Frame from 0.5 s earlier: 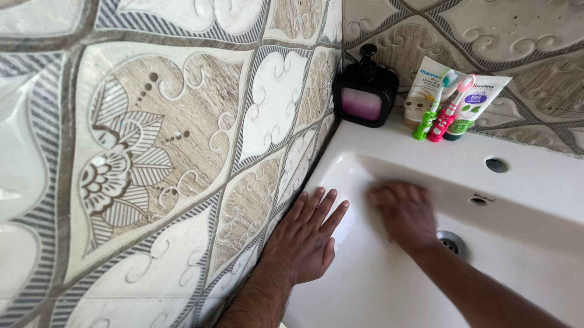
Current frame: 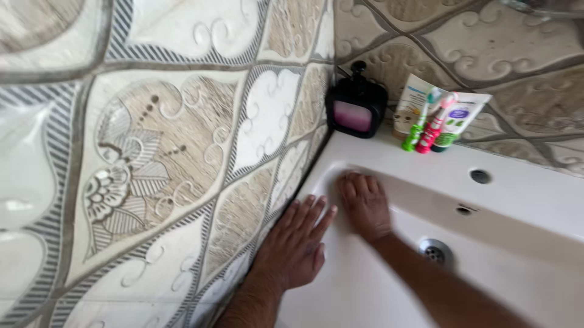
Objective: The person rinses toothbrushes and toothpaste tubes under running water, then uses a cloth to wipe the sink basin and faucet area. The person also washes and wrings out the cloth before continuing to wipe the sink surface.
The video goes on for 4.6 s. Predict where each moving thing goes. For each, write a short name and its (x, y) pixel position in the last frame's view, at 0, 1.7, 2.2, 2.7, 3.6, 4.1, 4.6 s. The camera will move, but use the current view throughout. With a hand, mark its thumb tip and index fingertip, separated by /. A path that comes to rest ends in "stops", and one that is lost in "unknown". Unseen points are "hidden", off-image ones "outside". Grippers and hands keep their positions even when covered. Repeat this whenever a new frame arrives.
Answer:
pinkish-brown cloth: (347, 187) (454, 219) (366, 188) (547, 252) outside (340, 307) (307, 307)
right hand: (350, 200)/(348, 186) (484, 242)/(452, 225) (391, 207)/(371, 193) (563, 265)/(513, 239) (538, 299)/(522, 258) (347, 316)/(352, 296) (329, 292)/(335, 262)

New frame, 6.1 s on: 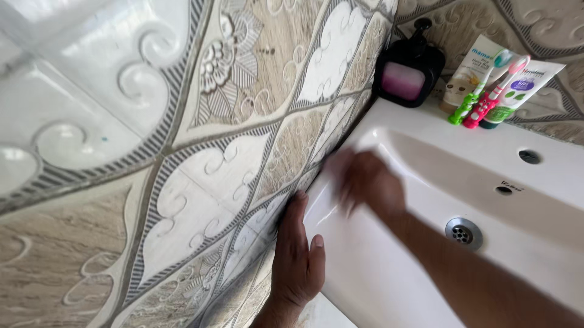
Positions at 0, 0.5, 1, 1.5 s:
pinkish-brown cloth: (339, 175) (343, 212) (420, 269) (362, 284)
left hand: (317, 238)/(300, 198) (323, 238)/(313, 201) (405, 268)/(389, 255) (363, 300)/(349, 296)
right hand: (353, 170)/(336, 168) (350, 214)/(342, 215) (452, 249)/(426, 256) (407, 319)/(391, 305)

